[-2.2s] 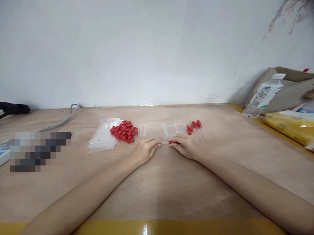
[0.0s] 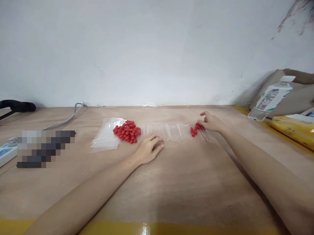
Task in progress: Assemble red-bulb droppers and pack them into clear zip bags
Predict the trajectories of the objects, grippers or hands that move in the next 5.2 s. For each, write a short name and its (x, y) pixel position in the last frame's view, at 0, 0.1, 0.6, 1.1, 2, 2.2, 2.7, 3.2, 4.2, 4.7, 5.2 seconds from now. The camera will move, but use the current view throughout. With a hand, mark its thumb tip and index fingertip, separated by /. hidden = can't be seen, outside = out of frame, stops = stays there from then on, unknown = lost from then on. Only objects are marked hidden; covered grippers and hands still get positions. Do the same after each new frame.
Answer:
red rubber bulb: (195, 132) (195, 132) (195, 132) (175, 144) (176, 142) (175, 141) (173, 145) (174, 147) (175, 144) (174, 144) (199, 116)
clear dropper tube: hidden hidden hidden hidden (162, 134) (164, 141) (165, 145) (166, 147) (166, 145) (166, 144) (201, 127)
left hand: (163, 146)/(165, 142) (163, 146)/(165, 142) (159, 141)/(155, 144) (152, 128)/(146, 128) (160, 135)/(159, 137) (160, 143)/(161, 144) (162, 146)/(163, 146) (163, 148)/(165, 149) (162, 147)/(164, 146) (163, 146)/(164, 145) (165, 148)/(167, 142)
right hand: (199, 121)/(200, 116) (200, 120)/(202, 117) (193, 129)/(194, 132) (174, 145)/(172, 145) (176, 142)/(172, 143) (176, 142)/(172, 142) (174, 146)/(170, 145) (174, 149)/(170, 148) (173, 146)/(171, 146) (173, 145)/(169, 144) (195, 111)/(197, 113)

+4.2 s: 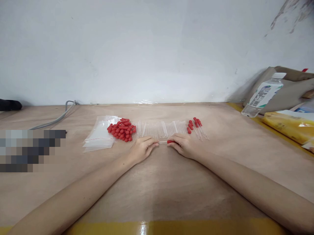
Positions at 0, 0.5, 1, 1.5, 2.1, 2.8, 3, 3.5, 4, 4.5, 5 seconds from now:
red rubber bulb: (170, 142) (169, 141) (195, 113) (194, 117) (194, 119) (195, 123) stops
clear dropper tube: (162, 142) (162, 141) (197, 124) (197, 128) hidden hidden hidden hidden hidden hidden hidden
red rubber bulb: (189, 131) (189, 131) (189, 131) (189, 131) (190, 130) (169, 140) (172, 137) (171, 138) (171, 142) (171, 143) (171, 145)
clear dropper tube: hidden hidden hidden hidden hidden hidden (155, 129) (162, 140) (163, 142) stops
left hand: (158, 144)/(160, 143) (159, 144)/(160, 143) (161, 145)/(163, 139) (160, 146)/(162, 146) (149, 135)/(145, 131) (146, 124)/(142, 125) (154, 129)/(153, 131) (157, 141)/(160, 141) (159, 144)/(163, 143) stops
right hand: (169, 144)/(167, 143) (168, 142)/(165, 142) (190, 108)/(193, 110) (191, 117)/(192, 117) (190, 125)/(190, 125) (171, 142)/(172, 143) (172, 139)/(168, 136) (171, 141)/(167, 140) (169, 144)/(165, 143) (171, 145)/(164, 144) (171, 146)/(165, 145)

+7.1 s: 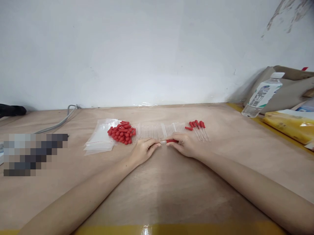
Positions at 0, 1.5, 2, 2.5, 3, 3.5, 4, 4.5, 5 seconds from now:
red rubber bulb: (188, 129) (189, 127) (170, 146) (171, 145) (171, 139) (171, 142) (172, 145) (171, 147) (172, 143)
clear dropper tube: hidden hidden hidden (143, 126) (158, 139) (162, 142) (163, 145) stops
left hand: (159, 145)/(161, 144) (151, 137)/(149, 135) (141, 127)/(136, 127) (141, 127)/(138, 128) (150, 142)/(154, 140) (154, 145)/(160, 142) (153, 147)/(163, 145) (154, 148)/(162, 146) (155, 147)/(158, 147)
right hand: (168, 144)/(165, 144) (188, 127)/(189, 129) (169, 147)/(170, 147) (171, 145)/(172, 146) (170, 141)/(167, 141) (169, 144)/(167, 144) (171, 146)/(167, 147) (170, 148)/(167, 147) (171, 145)/(168, 145)

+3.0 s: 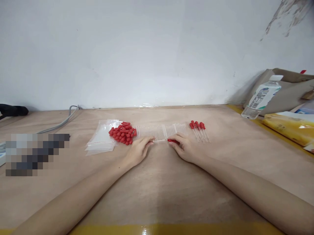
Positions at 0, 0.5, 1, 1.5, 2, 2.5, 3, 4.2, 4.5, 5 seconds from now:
red rubber bulb: (172, 140) (171, 143) (172, 146) (172, 148) (173, 144) (172, 146) (171, 144) (185, 125) stops
clear dropper tube: (159, 140) (162, 143) (163, 146) (163, 148) (163, 146) (162, 147) (162, 146) (190, 133) stops
red-bulb dropper: (205, 131) (205, 131) (205, 131) (205, 131) (205, 131) (205, 131) (205, 131) (205, 131) (201, 131) (198, 131)
left hand: (151, 143)/(155, 141) (155, 146)/(161, 143) (154, 148)/(164, 145) (155, 149)/(163, 147) (156, 148)/(159, 147) (157, 149)/(160, 148) (157, 148)/(160, 148) (159, 147)/(160, 141) (158, 147)/(161, 143) (159, 148)/(161, 143)
right hand: (171, 142)/(168, 142) (170, 145)/(168, 144) (172, 147)/(168, 148) (171, 149)/(167, 148) (172, 145)/(169, 146) (169, 148)/(166, 147) (168, 147)/(166, 147) (202, 125)/(205, 126) (198, 127)/(199, 124) (196, 124)/(197, 122)

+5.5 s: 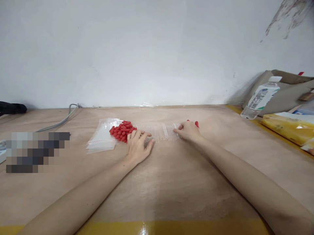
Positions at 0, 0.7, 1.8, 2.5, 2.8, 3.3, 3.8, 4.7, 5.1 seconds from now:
red rubber bulb: hidden (129, 130) (160, 145) (158, 140) (159, 142) (159, 144) (158, 145) (158, 150) (173, 124)
clear dropper tube: (177, 131) (174, 124) (169, 139) (168, 140) (167, 142) (167, 145) (168, 145) (167, 149) (182, 130)
left hand: (153, 140)/(151, 137) (134, 130)/(131, 130) (160, 150)/(163, 144) (160, 142)/(161, 141) (161, 143)/(163, 143) (162, 146)/(163, 145) (162, 147)/(163, 147) (163, 151)/(165, 150) (161, 148)/(160, 134)
right hand: (175, 130)/(180, 132) (176, 126)/(177, 130) (176, 140)/(173, 142) (173, 143)/(170, 145) (173, 144)/(168, 146) (174, 145)/(169, 146) (174, 145)/(171, 147) (168, 147)/(171, 155) (183, 131)/(184, 136)

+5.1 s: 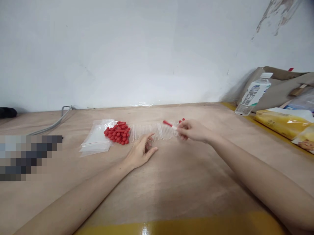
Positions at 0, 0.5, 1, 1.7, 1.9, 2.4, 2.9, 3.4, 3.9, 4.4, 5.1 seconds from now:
red rubber bulb: (167, 123) (192, 122) hidden hidden hidden hidden hidden hidden hidden hidden hidden
clear dropper tube: (177, 129) (194, 130) hidden hidden hidden hidden hidden hidden hidden hidden hidden
clear dropper tube: hidden hidden hidden hidden (184, 131) (187, 139) (176, 139) (163, 140) (163, 140) (163, 139) (161, 144)
red rubber bulb: hidden hidden hidden hidden hidden hidden hidden (118, 122) (121, 119) (147, 136) (149, 142)
left hand: (156, 148)/(155, 134) (156, 149)/(158, 137) (156, 149)/(159, 139) (156, 149)/(159, 140) (157, 149)/(159, 140) (155, 147)/(156, 141) (117, 125)/(117, 125) (120, 120)/(119, 121) (119, 118)/(119, 118) (149, 137)/(148, 135) (156, 144)/(152, 142)
right hand: (178, 130)/(179, 135) (190, 125)/(193, 130) (184, 128)/(186, 132) (191, 124)/(194, 127) (184, 126)/(186, 130) (186, 137)/(189, 138) unknown

